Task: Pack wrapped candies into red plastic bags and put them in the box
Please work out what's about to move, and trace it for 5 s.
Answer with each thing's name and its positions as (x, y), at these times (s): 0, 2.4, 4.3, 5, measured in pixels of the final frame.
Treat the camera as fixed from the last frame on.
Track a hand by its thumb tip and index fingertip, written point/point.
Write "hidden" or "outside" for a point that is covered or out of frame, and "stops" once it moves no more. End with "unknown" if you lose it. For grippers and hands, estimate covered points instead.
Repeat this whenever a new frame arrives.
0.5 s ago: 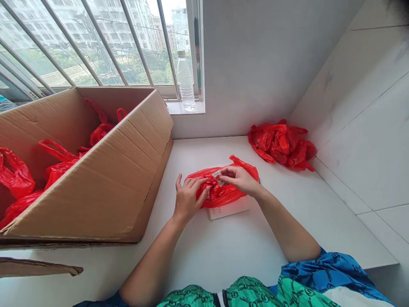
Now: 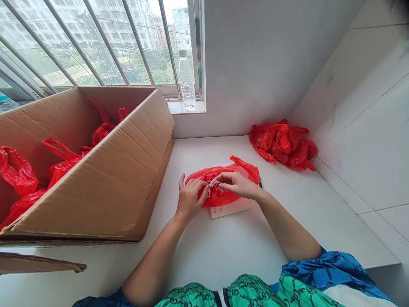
left hand: (206, 187)/(208, 190) (202, 184)/(202, 186) (203, 187)/(204, 188) (193, 196)/(195, 195)
right hand: (219, 186)/(213, 185) (217, 182)/(208, 180) (220, 174)/(224, 184) (213, 190)/(211, 193)

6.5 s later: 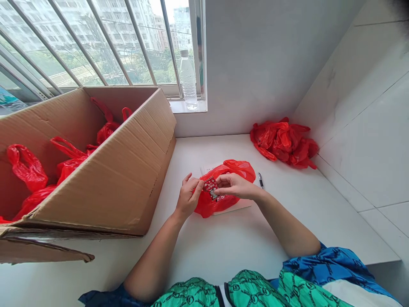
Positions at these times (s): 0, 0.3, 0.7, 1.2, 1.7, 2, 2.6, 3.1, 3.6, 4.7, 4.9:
red plastic bag of candies: (220, 189) (220, 190) (219, 191) (229, 172) (233, 190) (233, 188) (226, 192) (222, 189) (225, 190) (230, 220) (212, 287)
left hand: (202, 182)/(204, 191) (194, 185)/(195, 179) (195, 195)/(194, 197) (193, 134)/(191, 133) (231, 164)/(235, 156) (228, 175)/(214, 151) (221, 167)/(227, 172) (193, 170)/(191, 163) (218, 187)/(224, 172) (230, 220)/(225, 211) (223, 259)/(213, 268)
right hand: (215, 193)/(216, 192) (235, 172)/(232, 175) (235, 167)/(233, 165) (267, 128)/(256, 134) (228, 162)/(216, 154) (235, 149)/(222, 155) (226, 169)/(233, 173) (268, 187)/(266, 197) (221, 185)/(221, 166) (236, 207)/(238, 209) (251, 250)/(243, 235)

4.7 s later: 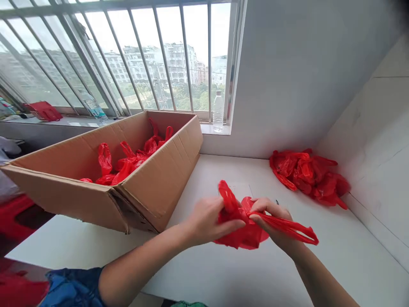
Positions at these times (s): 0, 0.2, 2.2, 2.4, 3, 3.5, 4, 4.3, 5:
red plastic bag of candies: (243, 226) (224, 266) hidden hidden hidden hidden hidden hidden hidden
red plastic bag of candies: hidden hidden hidden hidden (287, 157) (237, 194) (234, 196) (233, 197) (237, 196)
left hand: (244, 224)/(239, 218) (236, 240)/(227, 248) unknown
right hand: (250, 216)/(252, 219) (260, 248)/(254, 235) (242, 214)/(239, 216) (251, 206)/(248, 203) (275, 161)/(278, 157) (256, 185)/(253, 188) (246, 199)/(244, 192) (250, 199)/(246, 194) (237, 199)/(240, 186)

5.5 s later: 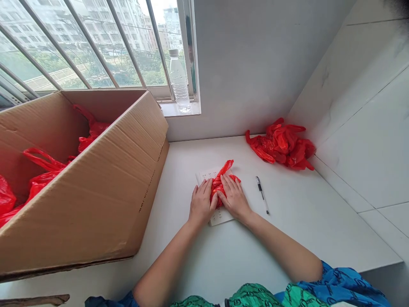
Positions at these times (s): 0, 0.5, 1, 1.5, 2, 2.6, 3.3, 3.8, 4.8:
red plastic bag of candies: (219, 188) (217, 191) (220, 194) (225, 185) (217, 197) (218, 205) (213, 205) (222, 209) (219, 216)
left hand: (215, 194)/(213, 180) (214, 193)/(213, 181) (206, 189)/(205, 177) (214, 190)/(209, 184) (194, 186)/(194, 184) (215, 199)/(218, 186) (201, 192)/(208, 187) (219, 207)/(220, 196) (224, 215)/(220, 194)
right hand: (219, 192)/(221, 176) (221, 190)/(221, 175) (225, 191)/(223, 190) (236, 184)/(232, 178) (232, 193)/(224, 183) (216, 208)/(216, 187) (218, 208)/(216, 189) (232, 200)/(223, 197) (224, 204)/(218, 191)

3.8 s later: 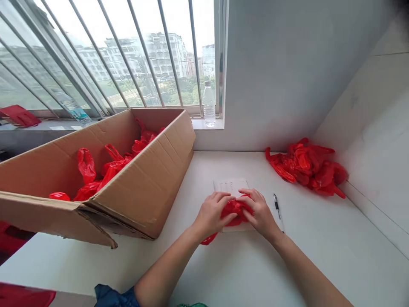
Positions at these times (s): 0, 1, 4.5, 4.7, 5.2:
red plastic bag of candies: (235, 212) (232, 222) hidden hidden hidden
red plastic bag of candies: (281, 167) (281, 167) (256, 161) (230, 184) (238, 198)
left hand: (232, 209)/(235, 199) (237, 221)/(235, 200) (195, 240)/(207, 240) (204, 218)/(213, 215) (236, 203)/(237, 202)
right hand: (246, 207)/(237, 202) (238, 212)/(233, 198) (268, 160)/(268, 159) (251, 184)/(246, 178) (243, 204)/(244, 199)

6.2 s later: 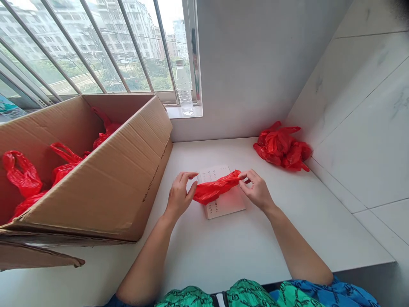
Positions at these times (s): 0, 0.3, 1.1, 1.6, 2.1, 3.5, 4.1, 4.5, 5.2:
red plastic bag of candies: (214, 188) (221, 189) (216, 194) (214, 199) (215, 197) (219, 193) (217, 193) (218, 194) (221, 191)
left hand: (196, 182)/(198, 176) (221, 195)/(221, 193) (195, 190)/(202, 186) (194, 204)/(198, 206) (200, 197)/(201, 186) (203, 199)/(209, 184) (209, 193)/(206, 188) (214, 191)/(214, 184) (205, 187)/(203, 179)
right hand: (241, 180)/(239, 179) (229, 192)/(228, 189) (248, 180)/(251, 177) (227, 206)/(226, 209) (228, 206)/(221, 185) (230, 184)/(227, 182) (234, 179)/(231, 179) (225, 187)/(219, 184) (235, 186)/(232, 184)

